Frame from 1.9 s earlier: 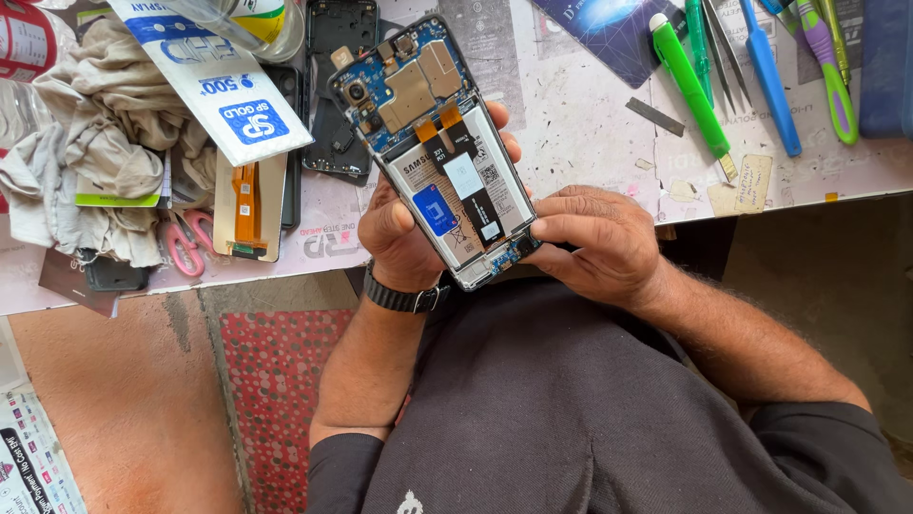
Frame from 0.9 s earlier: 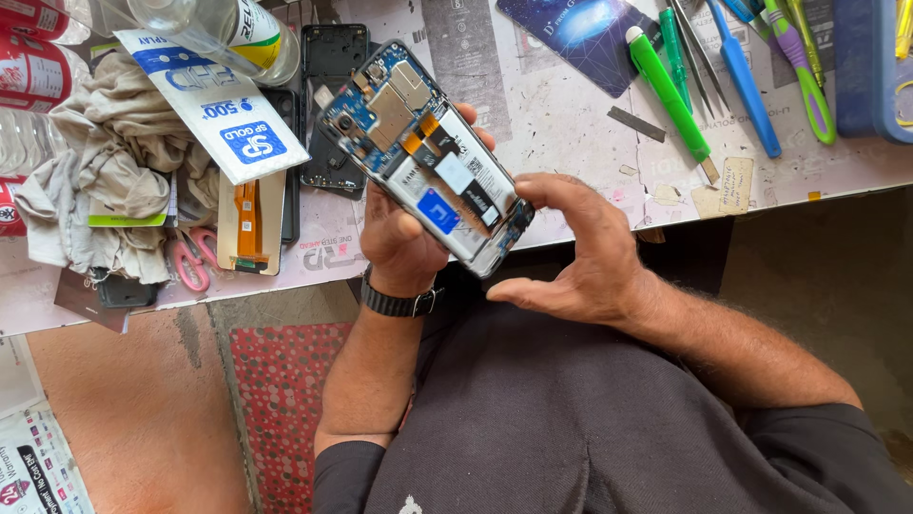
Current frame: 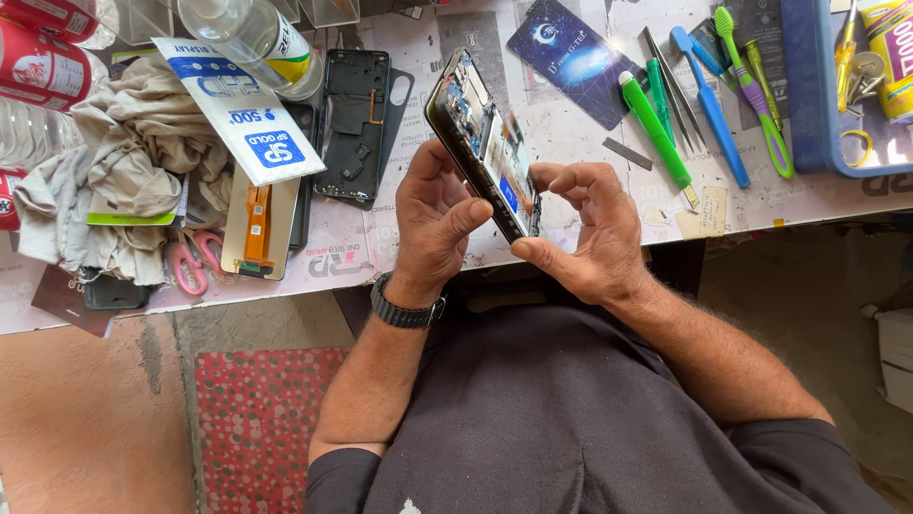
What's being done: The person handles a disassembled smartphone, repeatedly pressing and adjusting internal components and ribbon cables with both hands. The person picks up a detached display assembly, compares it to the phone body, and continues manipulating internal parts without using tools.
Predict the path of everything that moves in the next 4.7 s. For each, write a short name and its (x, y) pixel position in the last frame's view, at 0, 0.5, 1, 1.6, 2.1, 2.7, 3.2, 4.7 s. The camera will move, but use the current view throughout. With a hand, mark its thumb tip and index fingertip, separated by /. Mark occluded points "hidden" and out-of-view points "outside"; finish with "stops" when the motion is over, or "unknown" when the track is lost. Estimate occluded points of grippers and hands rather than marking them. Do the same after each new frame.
disassembled smartphone body: (485, 148) (488, 149) (502, 171) (505, 146) (533, 146) (648, 176) (666, 179) (571, 226)
phone display panel with gold backing: (461, 154) (465, 157) (478, 177) (474, 160) (489, 170) (506, 253) (491, 255) (477, 236)
left hand: (486, 208)/(470, 142) (488, 213)/(468, 127) (509, 230)/(439, 82) (494, 197)/(440, 81) (496, 205)/(430, 95) (558, 310)/(447, 197) (548, 317)/(445, 193) (517, 298)/(397, 169)
right hand: (515, 250)/(552, 181) (523, 250)/(562, 187) (539, 260)/(571, 199) (543, 250)/(575, 193) (563, 247)/(584, 181) (593, 286)/(615, 185) (602, 294)/(610, 192) (569, 299)/(605, 189)

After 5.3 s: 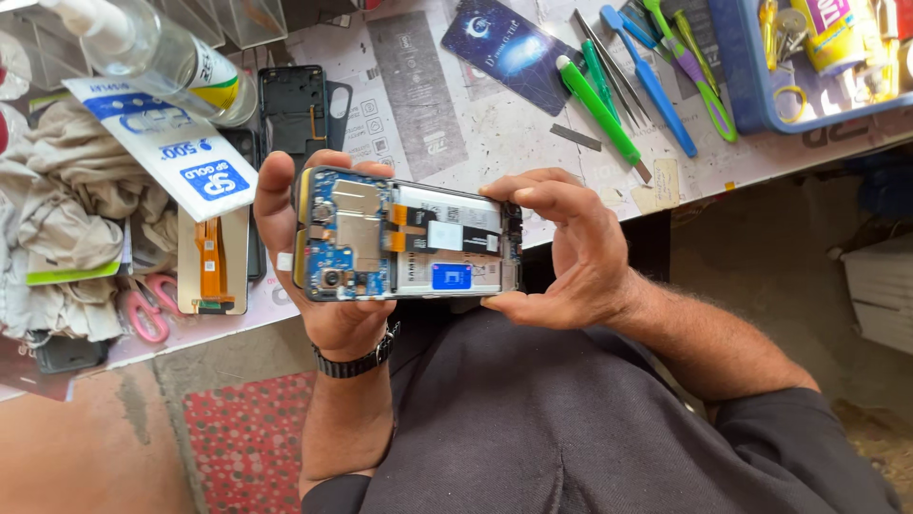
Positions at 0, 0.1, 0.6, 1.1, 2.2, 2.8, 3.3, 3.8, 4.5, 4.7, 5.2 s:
disassembled smartphone body: (409, 237) (411, 234) (413, 210) (418, 192) (418, 195) (424, 185) (428, 173) (422, 177) (419, 174) (422, 168) (413, 174)
phone display panel with gold backing: (300, 228) (299, 222) hidden hidden hidden hidden (378, 211) (364, 214) hidden hidden hidden
left hand: (387, 305)/(286, 167) (380, 301)/(289, 161) (372, 252)/(339, 147) (443, 262)/(398, 145) (455, 274)/(413, 156) (459, 270)/(417, 152) (453, 261)/(410, 180) (445, 264)/(408, 188) (453, 255)/(417, 142) (471, 259)/(429, 142) (450, 266)/(426, 150)
right hand: (492, 298)/(517, 195) (489, 299)/(521, 196) (486, 290)/(522, 184) (484, 278)/(530, 176) (479, 289)/(536, 190) (486, 278)/(539, 183) (491, 276)/(552, 190) (487, 280)/(545, 188) (481, 267)/(542, 185) (482, 264)/(544, 182) (464, 279)/(541, 200)

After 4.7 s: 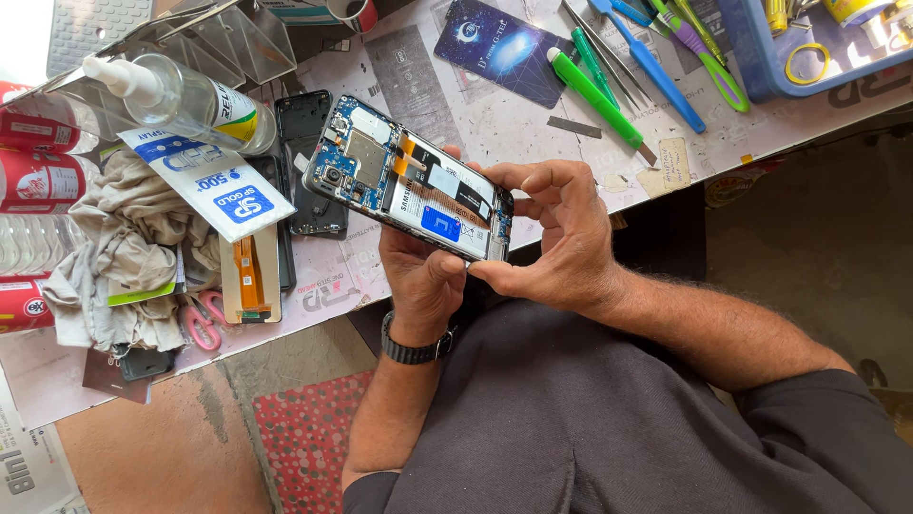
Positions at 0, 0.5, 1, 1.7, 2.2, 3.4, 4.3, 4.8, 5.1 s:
disassembled smartphone body: (409, 183) (399, 190) (377, 213) (367, 207) (377, 207) (392, 209) (380, 212) (365, 213) (368, 214)
left hand: (458, 262)/(419, 157) (439, 271)/(414, 165) (390, 301)/(412, 188) (375, 300)/(410, 196) (378, 295)/(419, 195) (370, 283)/(430, 185) (386, 293)/(407, 184) (388, 299)/(391, 175) (386, 300)/(388, 177)
right hand: (478, 267)/(524, 183) (460, 281)/(516, 201) (483, 276)/(475, 240) (491, 279)/(455, 255) (494, 285)/(464, 265) (515, 284)/(471, 270) (500, 278)/(478, 239) (459, 316)/(468, 210) (457, 314)/(464, 213)

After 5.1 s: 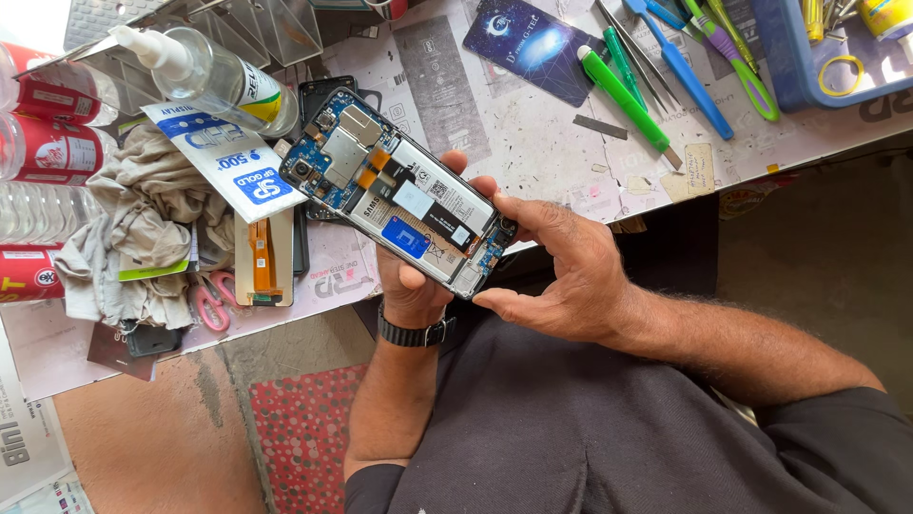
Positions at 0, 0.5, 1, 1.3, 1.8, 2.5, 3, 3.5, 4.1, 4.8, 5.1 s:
disassembled smartphone body: (399, 193) (412, 204) (441, 250) (495, 280) (521, 309) (540, 301) (545, 304) (545, 303) (544, 306) (538, 301) (538, 302)
left hand: (412, 281)/(420, 158) (454, 282)/(444, 172) (493, 307)/(448, 206) (413, 260)/(429, 228) (519, 280)/(534, 265) (530, 274)/(530, 248) (537, 279)/(535, 256) (534, 272)/(532, 253) (530, 276)/(547, 268) (518, 266)/(575, 258) (517, 264)/(576, 261)
right hand: (481, 301)/(499, 198) (512, 235)/(501, 183) (537, 243)/(507, 226) (571, 254)/(542, 248) (560, 284)/(547, 283) (559, 275)/(541, 243) (553, 268)/(549, 249) (555, 269)/(551, 253) (562, 267)/(551, 248) (550, 253)/(554, 239) (549, 257)/(554, 247)

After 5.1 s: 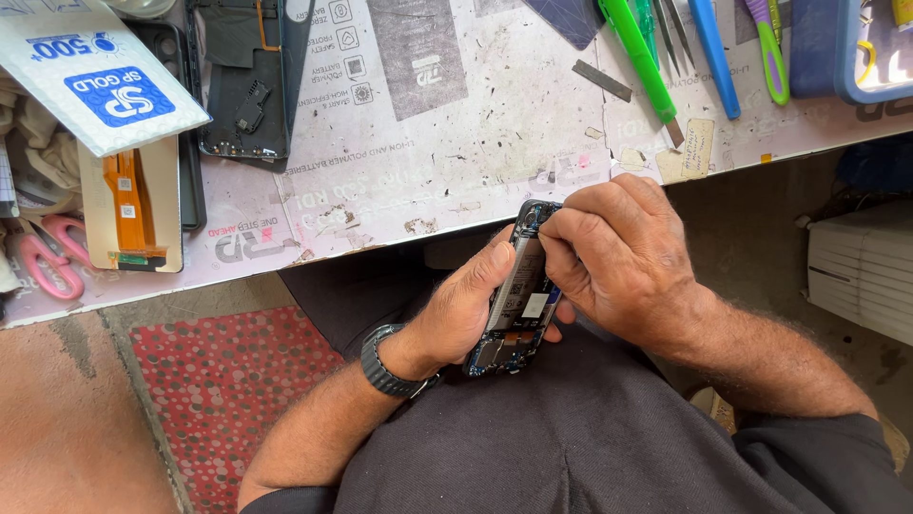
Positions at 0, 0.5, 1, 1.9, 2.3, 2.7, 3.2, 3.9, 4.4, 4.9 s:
disassembled smartphone body: (519, 291) (519, 284) (537, 290) (529, 300) (531, 304) (532, 306) (529, 305) (486, 218) (406, 189) (473, 153)
left hand: (499, 242)/(564, 236) (501, 234)/(564, 237) (501, 240)/(571, 242) (509, 255)/(515, 251) (507, 265)/(517, 249) (501, 268)/(521, 253) (502, 260)/(522, 250) (524, 264)/(459, 120) (444, 269)/(398, 94) (477, 207)/(447, 101)
right hand: (540, 236)/(551, 227) (541, 228)/(555, 221) (566, 229)/(543, 209) (536, 252)/(534, 226) (541, 255)/(539, 232) (542, 256)/(537, 234) (549, 248)/(534, 229) (605, 140)/(565, 140) (533, 243)/(552, 134) (555, 247)/(493, 160)

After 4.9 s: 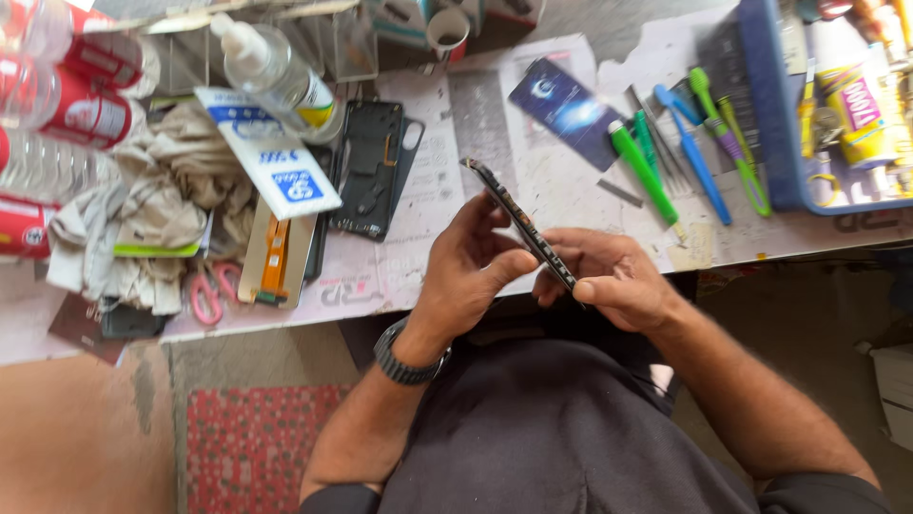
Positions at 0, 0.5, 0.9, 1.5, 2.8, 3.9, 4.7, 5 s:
disassembled smartphone body: (525, 228) (546, 220) (526, 220) (495, 246) (515, 255) (537, 296) (543, 309) (539, 303)
left hand: (527, 258)/(510, 199) (524, 232)/(515, 212) (526, 248)/(496, 182) (488, 295)/(484, 187) (517, 289)/(519, 251) (531, 302)/(543, 286) (531, 302)/(541, 283) (526, 293)/(535, 275)
right hand: (578, 287)/(537, 238) (628, 249)/(537, 253) (566, 287)/(541, 228) (536, 313)/(580, 210) (535, 308)/(568, 229) (555, 302)/(549, 253) (557, 298)/(553, 269) (552, 323)/(548, 264)

